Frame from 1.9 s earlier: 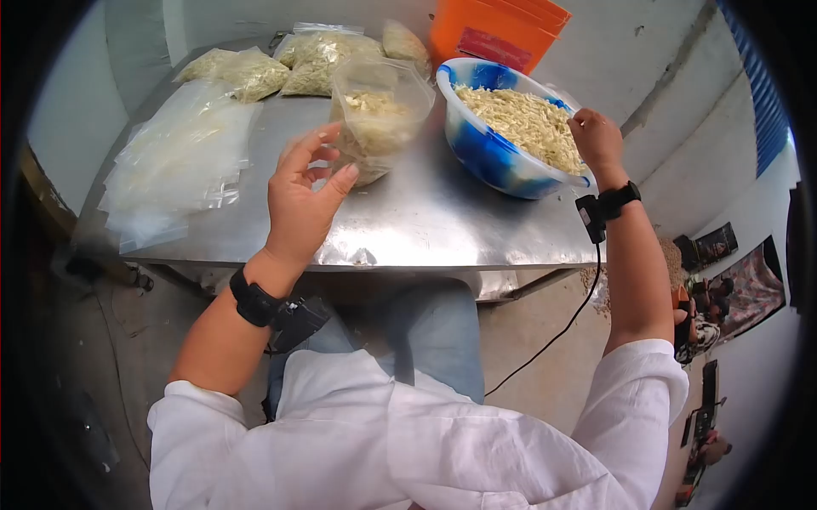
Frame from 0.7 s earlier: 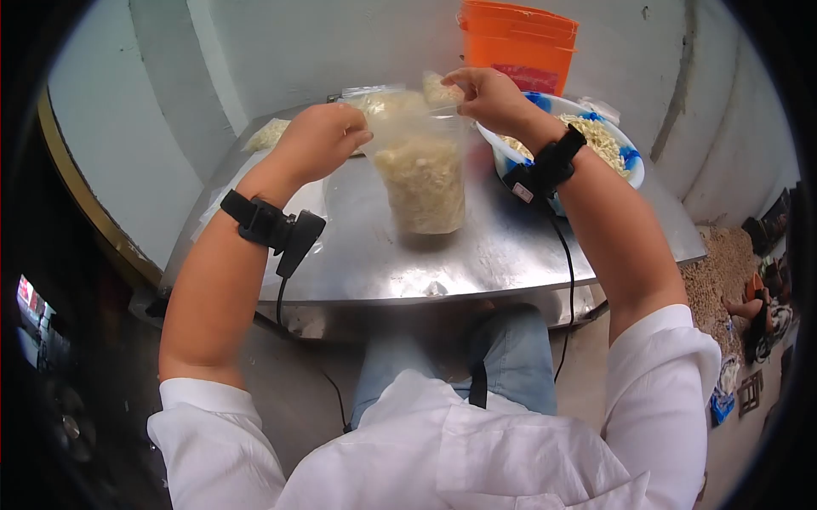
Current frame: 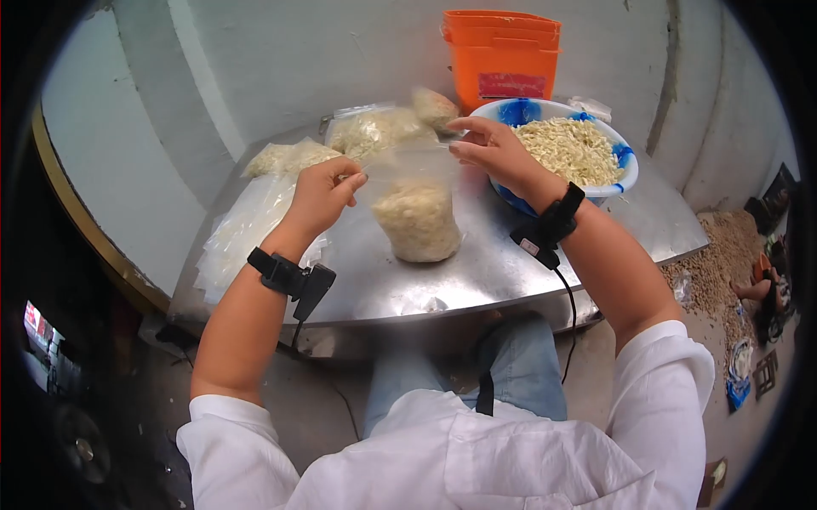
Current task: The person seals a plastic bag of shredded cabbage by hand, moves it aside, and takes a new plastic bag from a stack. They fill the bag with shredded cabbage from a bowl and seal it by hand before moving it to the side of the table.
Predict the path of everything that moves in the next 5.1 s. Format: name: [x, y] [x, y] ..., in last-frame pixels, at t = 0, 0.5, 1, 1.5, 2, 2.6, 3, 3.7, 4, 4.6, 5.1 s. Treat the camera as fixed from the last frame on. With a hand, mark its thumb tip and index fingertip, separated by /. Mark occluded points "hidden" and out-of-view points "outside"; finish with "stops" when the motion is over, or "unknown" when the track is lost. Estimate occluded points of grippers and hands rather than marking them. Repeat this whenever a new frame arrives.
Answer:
clear zip bag of shredded cabbage: [416, 214] [415, 213] [409, 215] [408, 233] [431, 229] [437, 231] stops
left hand: [363, 180]/[359, 183] [359, 185]/[355, 164] [347, 186]/[348, 183] [395, 163]/[387, 136] [444, 170]/[437, 163] [441, 172]/[432, 170] [423, 179]/[417, 178] [434, 180]/[428, 174] [439, 181]/[433, 181] stops
right hand: [460, 158]/[449, 134] [446, 166]/[439, 150] [455, 161]/[452, 163] [450, 168]/[445, 169] [463, 165]/[459, 165] unknown

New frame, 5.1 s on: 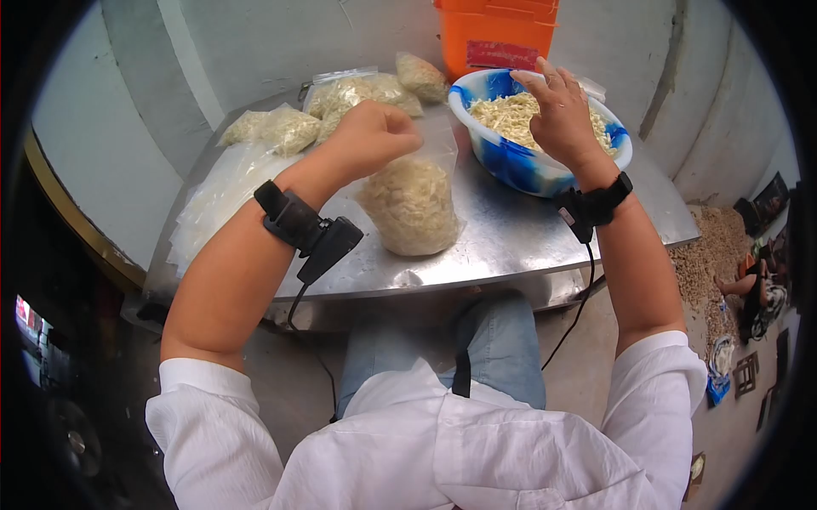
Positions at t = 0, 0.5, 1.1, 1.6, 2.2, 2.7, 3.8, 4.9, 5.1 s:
clear zip bag of shredded cabbage: [411, 203] [410, 203] [407, 205] [406, 202] [404, 203] [404, 203] [407, 187] [338, 103] [361, 69]
left hand: [415, 142]/[409, 145] [415, 145]/[409, 147] [404, 148]/[394, 153] [376, 161]/[369, 160] [345, 173]/[343, 173] [331, 179]/[324, 180] [412, 217]/[399, 180] [322, 110]/[321, 104] [350, 70]/[332, 76]
right hand: [535, 105]/[526, 78] [430, 137]/[427, 136] [431, 136]/[433, 138] [436, 133]/[435, 134] [437, 134]/[439, 137] [438, 134]/[440, 139] [419, 215]/[424, 180] [461, 216]/[466, 186] [457, 217]/[461, 188]

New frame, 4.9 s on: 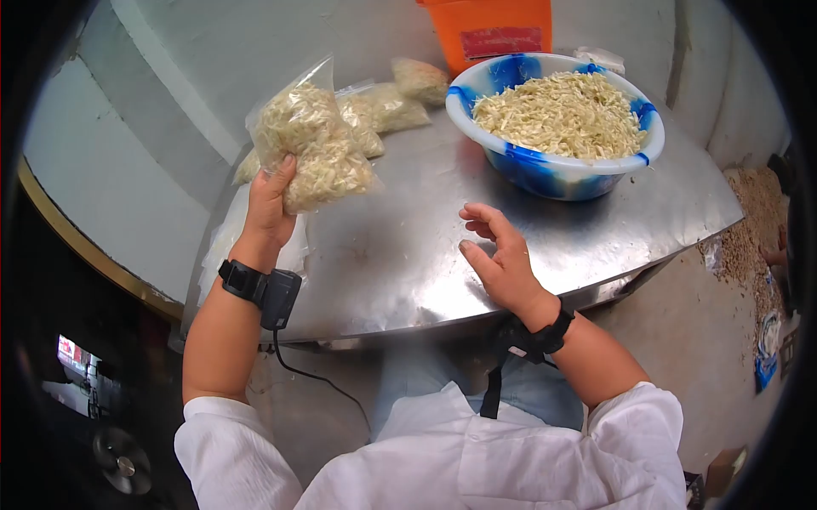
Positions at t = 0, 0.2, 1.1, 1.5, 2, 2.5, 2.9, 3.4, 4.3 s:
clear zip bag of shredded cabbage: [310, 143] [338, 93] [400, 123] [396, 114] [369, 82] [399, 115] stops
left hand: [295, 155]/[300, 143] [324, 98]/[314, 106] [422, 162]/[392, 120] [399, 136]/[386, 124] [372, 99]/[355, 96] [385, 136]/[374, 120] [331, 220]/[326, 200] [237, 231]/[227, 223] [236, 259]/[228, 261]
right hand: [466, 247]/[468, 211] [462, 248]/[463, 214] [462, 256]/[460, 223] [458, 259]/[456, 224] unknown

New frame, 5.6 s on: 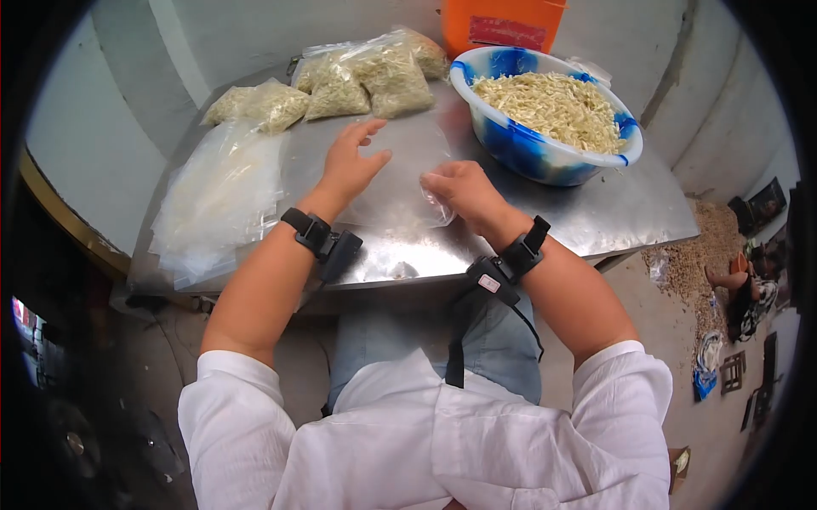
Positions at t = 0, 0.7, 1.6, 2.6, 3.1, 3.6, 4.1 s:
clear plastic zip bag: [398, 185] [394, 187] [379, 224] [362, 194] [359, 190] [359, 194] [368, 201]
left hand: [390, 155]/[380, 120] [343, 156]/[344, 158] [382, 178]/[382, 184] [378, 149]/[372, 143] [397, 151]/[396, 155] [396, 164]/[395, 158] [401, 170]/[387, 172]
right hand: [425, 179]/[424, 189] [459, 161]/[455, 146] [402, 192]/[407, 195] [402, 175]/[401, 178] [556, 129]/[552, 90] [568, 150]/[562, 115] [566, 145]/[556, 116]

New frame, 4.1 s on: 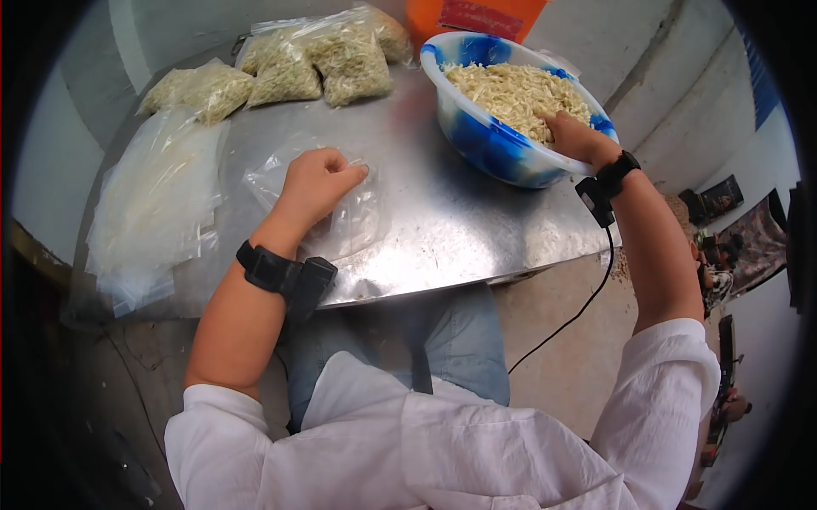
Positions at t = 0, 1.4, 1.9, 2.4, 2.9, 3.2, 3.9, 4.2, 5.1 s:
clear plastic zip bag: [319, 204] [311, 179] [309, 177] [304, 173] [301, 169] [296, 177] [292, 176] [292, 181] [341, 167]
handful of shredded cabbage: hidden [564, 108] [588, 98] [501, 46] [378, 141] [367, 151] [355, 175] [361, 178] [367, 146]
left hand: [361, 171]/[343, 172] [365, 168]/[357, 148] [368, 168]/[355, 146] [367, 166]/[356, 146] [358, 164]/[353, 147] [346, 159]/[346, 154] [344, 141]/[341, 141] [359, 163]/[351, 155] [386, 212]/[372, 210]
right hand: [542, 146]/[533, 113] [565, 121]/[565, 88] [587, 111]/[586, 83] [505, 56]/[493, 18] [373, 151]/[371, 121] [365, 173]/[361, 148] [357, 192]/[345, 172] [354, 195]/[350, 177] [360, 151]/[353, 142]

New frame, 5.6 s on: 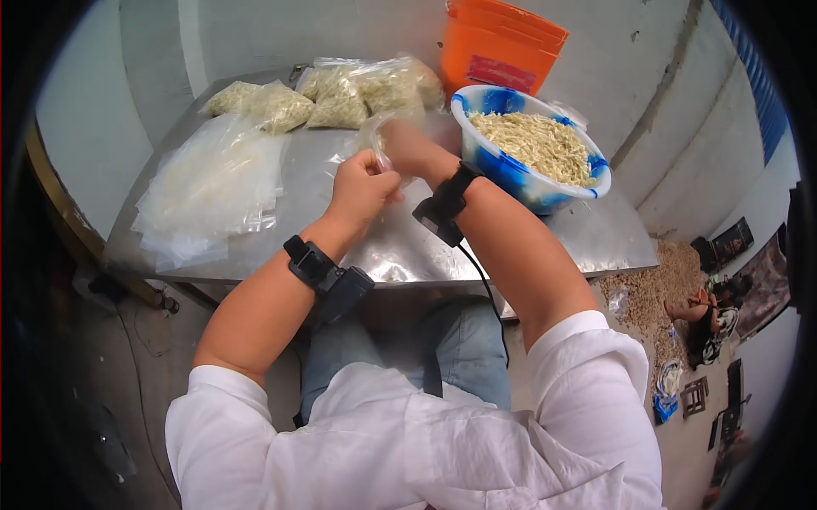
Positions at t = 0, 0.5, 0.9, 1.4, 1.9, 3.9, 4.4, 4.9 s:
clear plastic zip bag: [380, 143] [389, 171] [382, 170] [380, 165] [374, 159] [362, 149] stops
handful of shredded cabbage: [377, 134] [389, 175] [384, 173] [383, 171] [378, 167] [362, 176] stops
left hand: [397, 175]/[392, 172] [373, 159]/[375, 165] [359, 154]/[366, 163] [361, 153]/[369, 160] [353, 148]/[361, 152] [343, 144]/[350, 149] stops
right hand: [374, 159]/[381, 142] [380, 155]/[376, 145] [389, 156]/[376, 152] [392, 154]/[377, 151] [378, 149]/[373, 146] [432, 222]/[427, 213] [431, 218]/[426, 218] [439, 214]/[432, 214]

